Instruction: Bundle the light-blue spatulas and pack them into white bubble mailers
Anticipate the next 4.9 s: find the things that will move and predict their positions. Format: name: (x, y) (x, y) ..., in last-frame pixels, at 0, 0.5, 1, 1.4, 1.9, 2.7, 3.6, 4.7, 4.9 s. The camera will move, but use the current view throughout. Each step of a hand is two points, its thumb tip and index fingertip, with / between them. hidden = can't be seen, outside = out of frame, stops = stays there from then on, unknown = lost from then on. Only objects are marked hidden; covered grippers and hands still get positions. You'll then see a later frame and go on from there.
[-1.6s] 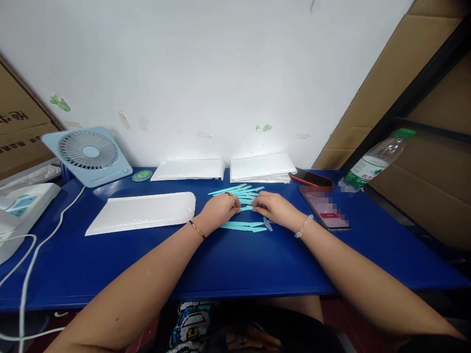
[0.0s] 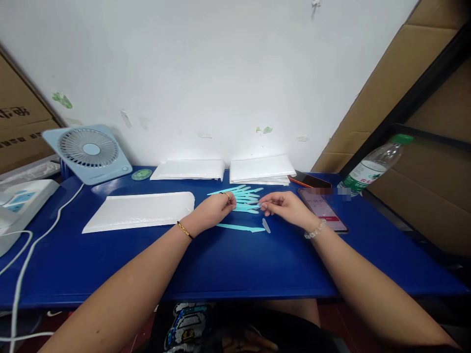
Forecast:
bunch of light-blue spatulas: (243, 198) (243, 198) (243, 198) (243, 198) (243, 198) (241, 200) (241, 216) (253, 209) (252, 211)
small clear plastic cap: (266, 226) (266, 226) (264, 223) (269, 193) (266, 199) hidden hidden hidden hidden
left hand: (233, 206)/(232, 210) (235, 207)/(236, 210) (239, 227)/(238, 226) (240, 213)/(236, 215) (241, 212)/(236, 213) (242, 222)/(233, 184) (239, 228)/(240, 216) (265, 208)/(259, 214) (270, 218)/(265, 218)
right hand: (264, 205)/(260, 204) (257, 207)/(252, 207) (268, 223)/(266, 225) (271, 198)/(266, 192) (269, 193)/(272, 197) (268, 195)/(269, 198) (254, 216)/(253, 212) (246, 186)/(237, 188) (261, 206)/(248, 163)

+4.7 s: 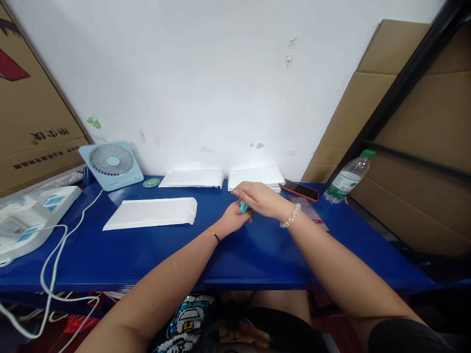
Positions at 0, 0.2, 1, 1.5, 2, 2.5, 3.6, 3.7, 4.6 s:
bunch of light-blue spatulas: (244, 207) (243, 209) (266, 201) (283, 174) (279, 173) (278, 172) hidden hidden hidden
white bubble mailer: (152, 213) (152, 213) (159, 208) (220, 208) (221, 205) (218, 204) (225, 204) (223, 202) hidden
left hand: (255, 210)/(251, 215) (258, 216)/(255, 217) (183, 199)/(186, 191) (239, 214)/(237, 179) (241, 225)/(238, 175) (230, 209)/(244, 176) (237, 207)/(238, 172) (240, 212)/(235, 171) (188, 180)/(180, 173)
right hand: (238, 189)/(232, 192) (248, 203)/(240, 172) (261, 187)/(264, 192) (279, 155)/(284, 159) (278, 158)/(280, 161) (279, 154)/(281, 159) (243, 195)/(233, 164) (240, 190)/(233, 166) unknown

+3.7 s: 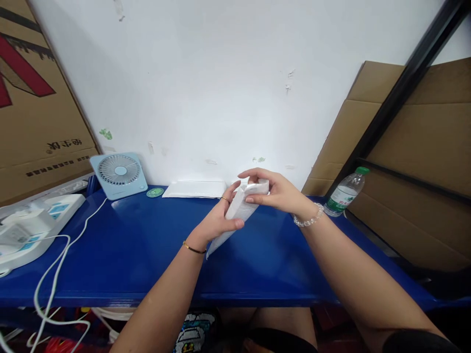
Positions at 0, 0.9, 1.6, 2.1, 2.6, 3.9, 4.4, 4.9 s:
white bubble mailer: (233, 214) hidden (199, 187) stops
white bubble mailer: (259, 188) (259, 188) (253, 191) (230, 212) (215, 190) (173, 219) stops
left hand: (249, 223)/(243, 184) (195, 191)/(188, 185) (219, 202)/(216, 198) (224, 197)/(210, 187) (218, 178)/(201, 161) (235, 220)/(234, 220) (239, 220)/(236, 220) (236, 216)/(234, 216)

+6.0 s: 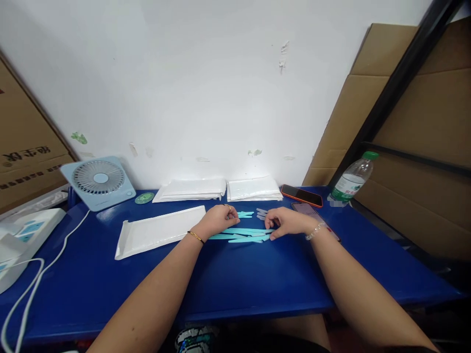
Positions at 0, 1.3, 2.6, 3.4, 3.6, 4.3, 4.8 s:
bunch of light-blue spatulas: (241, 234) (243, 231) (236, 219) stops
left hand: (239, 221)/(236, 221) (245, 230)/(241, 231) (231, 224)/(230, 220) (235, 227)/(232, 221) (236, 242)/(233, 238) (231, 225)/(229, 225) (232, 241)/(229, 239)
right hand: (270, 238)/(268, 229) (259, 230)/(261, 227) (259, 219)/(257, 219) (259, 225)/(260, 224) (258, 243)/(260, 238) (264, 221)/(264, 223) (251, 237)/(251, 235)

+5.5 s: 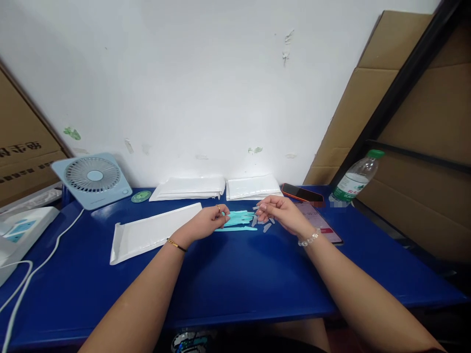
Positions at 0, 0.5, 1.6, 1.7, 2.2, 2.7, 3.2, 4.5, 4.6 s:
left hand: (231, 218)/(228, 223) (232, 215)/(229, 223) (233, 231)/(232, 230) (232, 231)/(229, 232) (231, 231)/(228, 232) (230, 231)/(228, 232) (233, 232)/(230, 229) (228, 232)/(225, 233) (228, 232)/(226, 233)
right hand: (262, 206)/(260, 208) (258, 209)/(256, 207) (270, 229)/(267, 229) (270, 228)/(267, 230) (263, 226)/(261, 230) (261, 226)/(258, 231) (259, 223)/(255, 225) (254, 229)/(255, 230) (255, 228)/(256, 230)

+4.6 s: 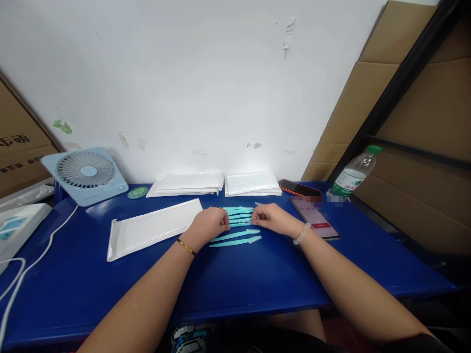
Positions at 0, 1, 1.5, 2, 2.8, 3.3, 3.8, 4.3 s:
left hand: (227, 228)/(225, 228) (231, 224)/(230, 221) (228, 220)/(227, 225) (228, 221)/(227, 226) (229, 219)/(228, 219) (228, 218)/(224, 220) (232, 221)/(228, 223) (226, 215)/(225, 212)
right hand: (254, 223)/(255, 225) (269, 213)/(266, 213) (263, 217)/(260, 218) (258, 218)/(256, 221) (270, 216)/(273, 215) (263, 214)/(261, 215) (257, 219)/(255, 221) (252, 219)/(253, 219)

